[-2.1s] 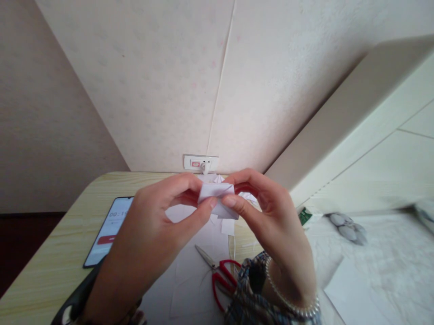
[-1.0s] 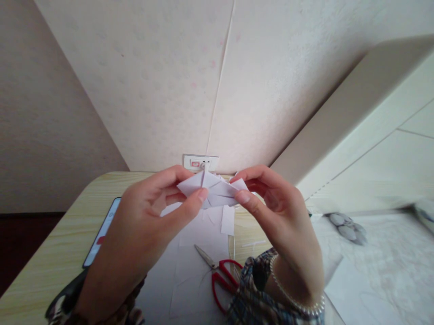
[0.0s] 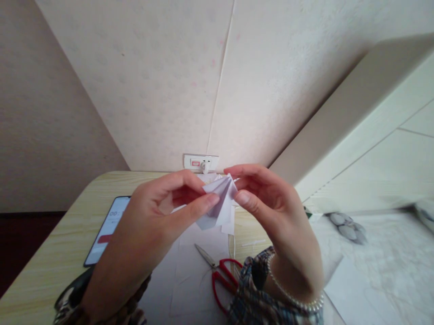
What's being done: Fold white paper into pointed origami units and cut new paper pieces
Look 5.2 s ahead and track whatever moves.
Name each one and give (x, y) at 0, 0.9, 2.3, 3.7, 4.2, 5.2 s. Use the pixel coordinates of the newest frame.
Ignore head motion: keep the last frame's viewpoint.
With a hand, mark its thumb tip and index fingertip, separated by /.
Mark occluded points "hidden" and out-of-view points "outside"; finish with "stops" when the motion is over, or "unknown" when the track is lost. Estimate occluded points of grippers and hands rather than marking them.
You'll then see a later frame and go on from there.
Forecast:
folded white paper origami piece: (219, 199) (217, 210) (219, 215) (219, 215) (218, 212) (214, 212)
left hand: (218, 194)/(213, 200) (219, 199)/(220, 200) (217, 196)/(219, 203) (214, 199)/(221, 206) (215, 194)/(219, 197) (216, 190)/(218, 193)
right hand: (225, 193)/(227, 178) (217, 200)/(223, 204) (213, 203)/(223, 206) (218, 199)/(227, 210) (221, 196)/(227, 209) (206, 202)/(226, 211)

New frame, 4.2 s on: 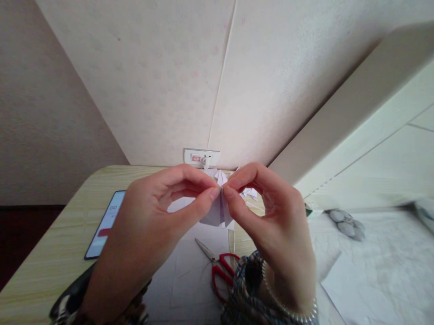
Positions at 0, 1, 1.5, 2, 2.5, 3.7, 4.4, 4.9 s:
folded white paper origami piece: (220, 207) (216, 207) (219, 212) (223, 214) (224, 211) (223, 208) (222, 213) (225, 217)
left hand: (216, 188)/(221, 191) (218, 184)/(221, 187) (217, 189)/(223, 191) (222, 195)/(227, 200) (221, 192)/(228, 197) (220, 190)/(227, 193) (219, 188)/(227, 195) (222, 194)/(231, 202)
right hand: (223, 191)/(230, 203) (207, 196)/(228, 206) (212, 200)/(232, 211) (216, 201)/(231, 207) (219, 197)/(231, 207) (222, 191)/(231, 200) (218, 195)/(228, 196) (217, 202)/(233, 203)

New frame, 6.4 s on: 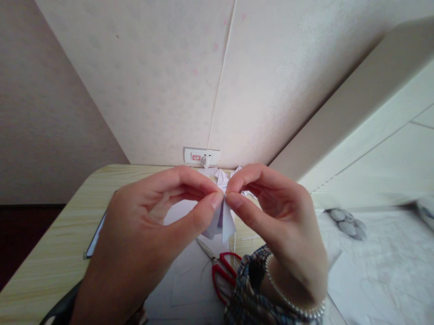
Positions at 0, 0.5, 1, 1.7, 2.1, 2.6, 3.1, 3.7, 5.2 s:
folded white paper origami piece: (222, 216) (219, 205) (220, 206) (227, 201) (226, 190) (228, 187) stops
left hand: (216, 194)/(223, 202) (226, 194)/(216, 186) (223, 206)/(214, 188) (222, 198)/(225, 200) (216, 191)/(220, 192) (230, 203)/(229, 193) (229, 210)/(227, 192) (225, 199)/(223, 195) (212, 192)/(217, 195)
right hand: (218, 197)/(227, 200) (221, 194)/(229, 192) (223, 189)/(229, 204) (244, 171)/(244, 184) (217, 201)/(233, 205) (224, 188)/(241, 200) (221, 197)/(235, 207) (220, 194)/(234, 203) (220, 190)/(225, 197)

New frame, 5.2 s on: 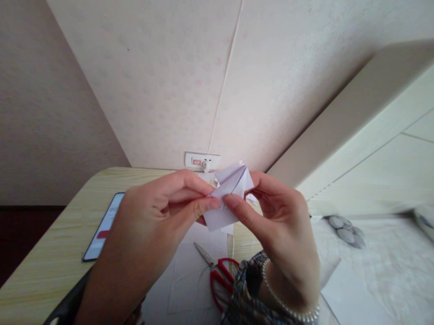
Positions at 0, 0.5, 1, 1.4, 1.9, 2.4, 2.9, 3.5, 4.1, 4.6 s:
folded white paper origami piece: (228, 192) (220, 200) (214, 206) (210, 207) (215, 214) (213, 211) (217, 212) (209, 199) (215, 193) (208, 190)
left hand: (214, 197)/(219, 200) (214, 193)/(217, 202) (213, 193)/(216, 199) (213, 191)/(219, 196) (218, 196)/(219, 214) (216, 195)/(216, 214) (213, 196)/(227, 207) (207, 183)/(208, 187) (220, 206)/(220, 186) (218, 195)/(219, 182)
right hand: (222, 195)/(227, 202) (213, 206)/(225, 216) (209, 211)/(228, 224) (203, 216)/(217, 224) (212, 209)/(235, 220) (211, 208)/(224, 212) (214, 206)/(234, 215) (210, 208)/(223, 212) (219, 194)/(230, 208) (214, 201)/(226, 215)

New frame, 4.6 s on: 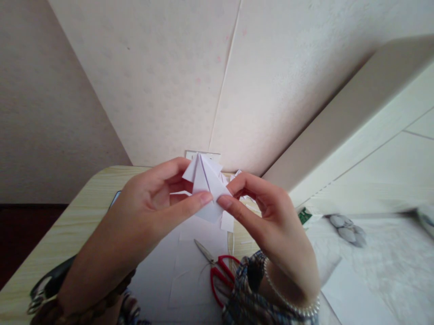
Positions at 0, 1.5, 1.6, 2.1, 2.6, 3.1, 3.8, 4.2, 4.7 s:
folded white paper origami piece: (207, 186) (213, 198) (213, 198) (211, 197) (209, 197) (202, 190) (203, 184) (202, 188) (195, 181)
left hand: (217, 191)/(218, 178) (213, 198)/(229, 189) (215, 200)/(231, 186) (218, 197)/(228, 182) (211, 196)/(218, 178) (196, 177)/(197, 159) (207, 187)/(199, 167) (215, 190)/(206, 189) (207, 180)/(190, 179)
right hand: (213, 197)/(225, 210) (228, 182)/(228, 191) (228, 183)/(226, 184) (226, 192)/(216, 188) (224, 187)/(218, 185) (220, 193)/(218, 192) (227, 187)/(235, 177) (225, 190)/(229, 189) (238, 196)/(238, 202)

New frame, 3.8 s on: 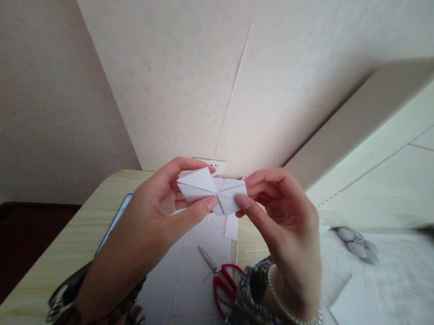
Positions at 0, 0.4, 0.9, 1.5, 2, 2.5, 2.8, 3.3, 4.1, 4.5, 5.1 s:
folded white paper origami piece: (214, 191) (213, 195) (208, 188) (211, 189) (215, 193) (219, 200) (222, 202) (223, 204) (223, 208) (223, 204) (221, 207)
left hand: (217, 194)/(211, 175) (224, 196)/(216, 195) (218, 187)/(203, 186) (218, 187)/(203, 185) (222, 193)/(211, 190) (222, 198)/(222, 198) (220, 199)/(223, 204) (223, 201)/(226, 206) (223, 205)/(223, 213) (232, 206)/(233, 197) (225, 202)/(233, 208)
right hand: (236, 194)/(244, 186) (234, 197)/(237, 196) (247, 203)/(247, 209) (248, 199)/(249, 201) (241, 202)/(239, 202) (243, 200)/(245, 206) (247, 196)/(251, 206) (253, 192)/(253, 203) (252, 194)/(255, 208) (251, 192)/(254, 202) (244, 194)/(248, 202)

